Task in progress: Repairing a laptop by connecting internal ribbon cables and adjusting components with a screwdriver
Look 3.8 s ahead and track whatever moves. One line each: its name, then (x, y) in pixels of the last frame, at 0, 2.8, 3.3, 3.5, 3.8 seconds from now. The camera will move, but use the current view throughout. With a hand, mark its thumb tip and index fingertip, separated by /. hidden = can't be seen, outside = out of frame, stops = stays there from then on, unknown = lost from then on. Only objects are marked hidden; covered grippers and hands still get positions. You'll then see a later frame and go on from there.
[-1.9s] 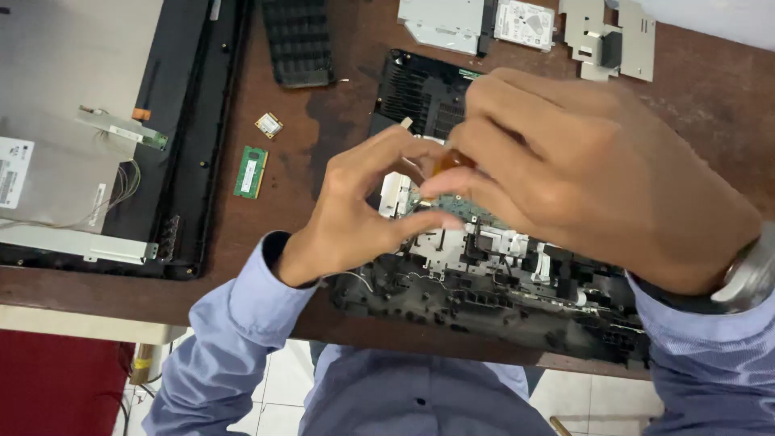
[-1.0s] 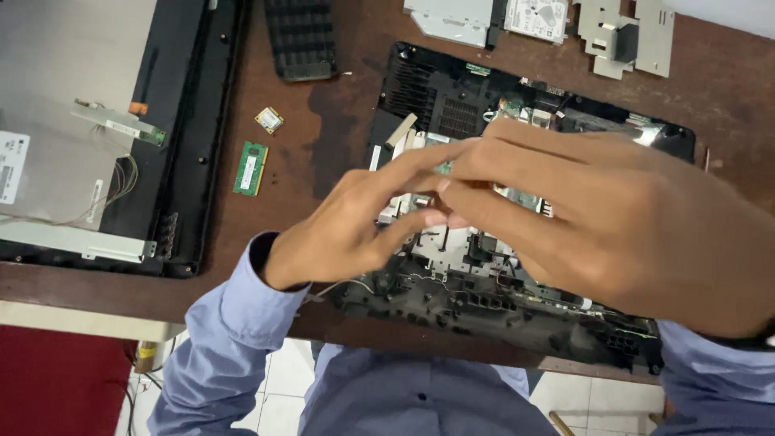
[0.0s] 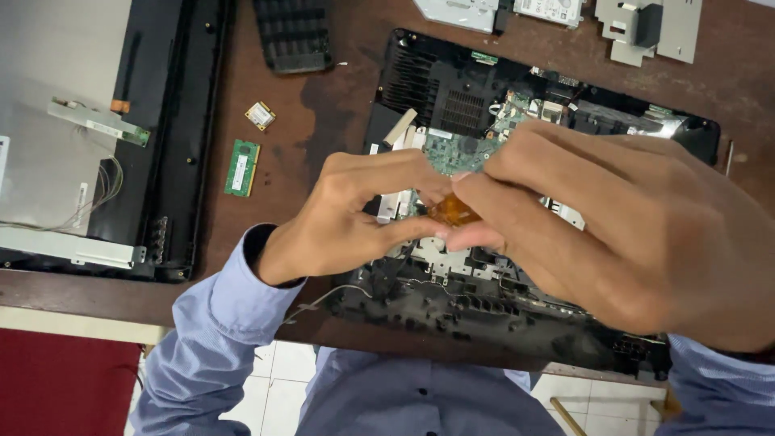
screwdriver with orange handle: (452, 210) hidden (669, 302) (657, 270) (646, 238)
left hand: (448, 242)/(451, 199) (411, 146)/(442, 110) (417, 143)/(444, 111) (420, 147)/(443, 113) (413, 149)/(437, 124)

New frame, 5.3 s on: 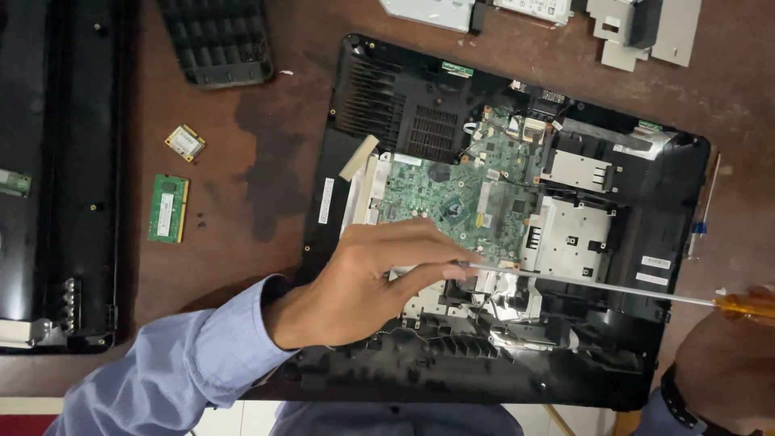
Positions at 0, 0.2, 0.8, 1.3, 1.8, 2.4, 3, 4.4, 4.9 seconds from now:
screwdriver with orange handle: (714, 304) (713, 312) (655, 283) (576, 244) (609, 166) (597, 160) (591, 154) (579, 133) (574, 134)
left hand: (455, 274)/(479, 257) (456, 280)/(463, 265) (418, 237)/(425, 230) (399, 179)/(396, 187) (468, 177)/(478, 154) (489, 178)/(500, 172) (487, 178)/(494, 173) (481, 171)/(491, 163) (482, 171)/(489, 163)
right hand: (752, 307)/(764, 293) (764, 305)/outside unknown

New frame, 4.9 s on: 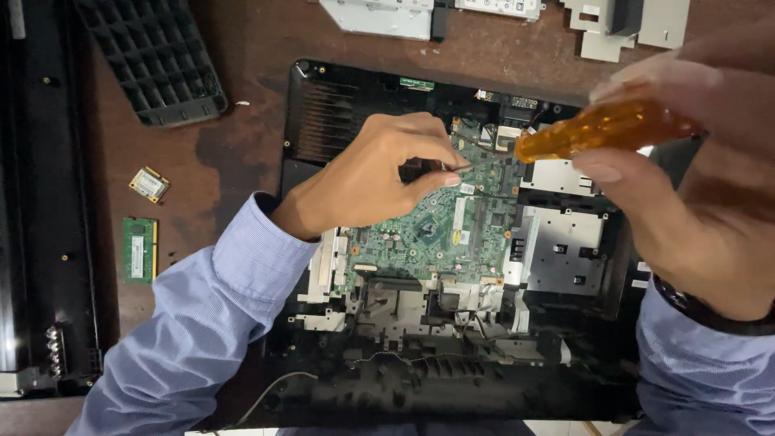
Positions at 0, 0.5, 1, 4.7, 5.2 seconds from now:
screwdriver with orange handle: (540, 144) (534, 148) (531, 136) (502, 132) (507, 137)
left hand: (458, 180)/(466, 171) (460, 176)/(462, 174) (464, 175)/(468, 169) (445, 173)/(458, 171) (440, 172)/(457, 170)
right hand: (590, 150)/(613, 76) (594, 137)/(580, 115) (652, 190)/(623, 125) (689, 371)/(715, 342) unknown

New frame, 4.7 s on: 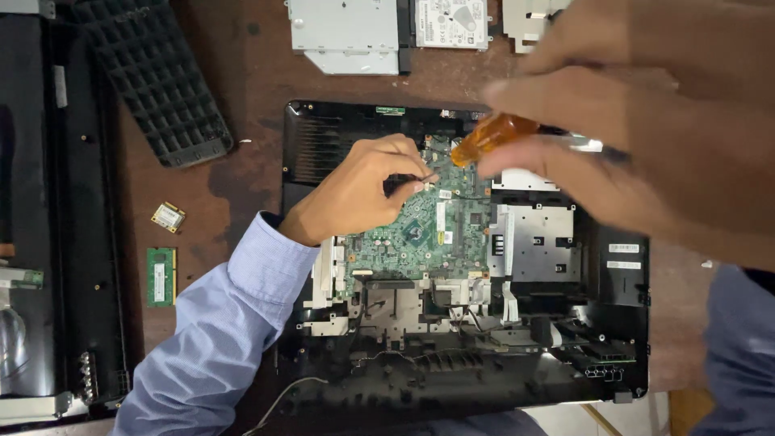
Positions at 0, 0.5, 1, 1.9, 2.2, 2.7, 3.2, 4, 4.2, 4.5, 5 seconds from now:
screwdriver with orange handle: (472, 147) (470, 147) (465, 149) (474, 229) (521, 222) (549, 251) (513, 179) (354, 138) (350, 140) (343, 146) (329, 148)
left hand: (424, 185)/(434, 182) (418, 185)/(433, 181) (430, 186)/(432, 182) (388, 219)/(400, 206) (394, 246)/(412, 209) (405, 242)/(405, 231) (354, 194)/(341, 184) (352, 183)/(353, 170) stops

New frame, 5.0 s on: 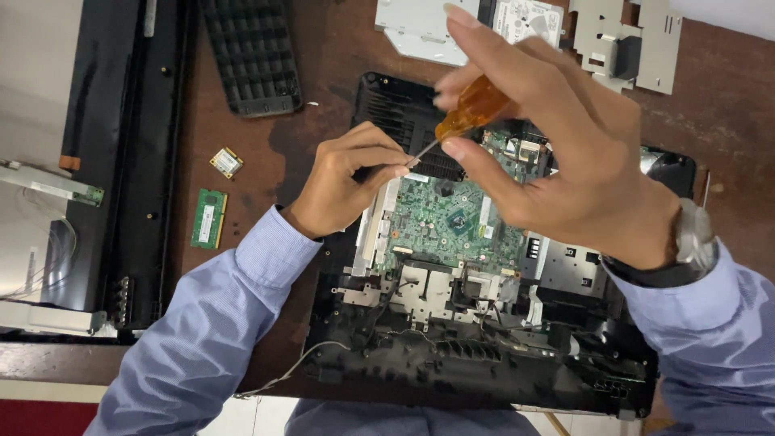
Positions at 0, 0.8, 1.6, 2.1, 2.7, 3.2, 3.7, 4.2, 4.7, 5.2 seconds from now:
screwdriver with orange handle: (452, 125) (442, 128) (442, 132) (449, 131) (452, 141) (444, 141) (442, 135) (445, 141) (438, 150) (439, 147)
right hand: (439, 127)/(468, 47) (456, 127)/(457, 82) (484, 119)/(473, 96) (450, 137)/(509, 90) (461, 110)/(490, 124) (451, 131)/(533, 94) (457, 144)/(449, 87) (542, 104)/(478, 108) (452, 123)/(500, 126) (439, 138)/(502, 99)

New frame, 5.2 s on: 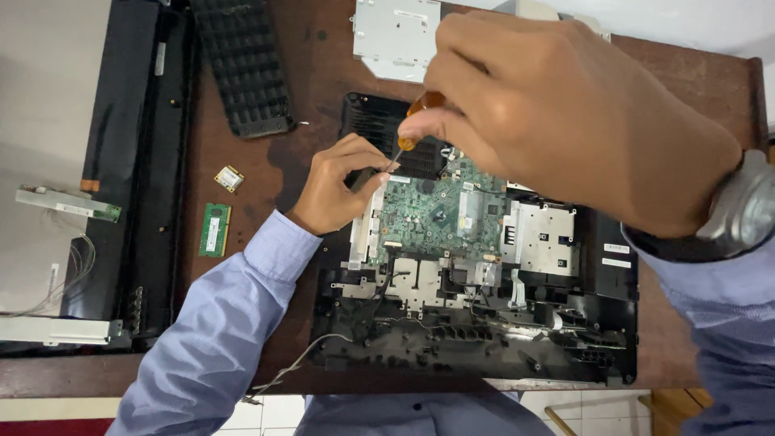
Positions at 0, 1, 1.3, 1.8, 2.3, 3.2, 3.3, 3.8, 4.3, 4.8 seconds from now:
screwdriver with orange handle: (409, 138) (416, 133) (417, 129) (416, 133) (452, 162) (510, 196) (521, 189) (542, 180) (532, 175) (503, 183)
left hand: (390, 172)/(393, 167) (390, 170)/(394, 167) (391, 170)/(395, 163) (388, 171)/(392, 166) (404, 183)/(412, 174) (430, 222)/(439, 211) (414, 222)/(436, 202) (420, 212)/(422, 203) (419, 212)/(417, 202) (407, 205)/(398, 205)
right hand: (409, 131)/(455, 95) (427, 142)/(420, 96) (434, 97)/(463, 95) (441, 96)/(452, 96) (444, 170)/(425, 130) (503, 213)/(514, 168) (526, 195)/(546, 148) (555, 177)/(598, 118) (546, 173)/(575, 116) (515, 202)/(536, 148)

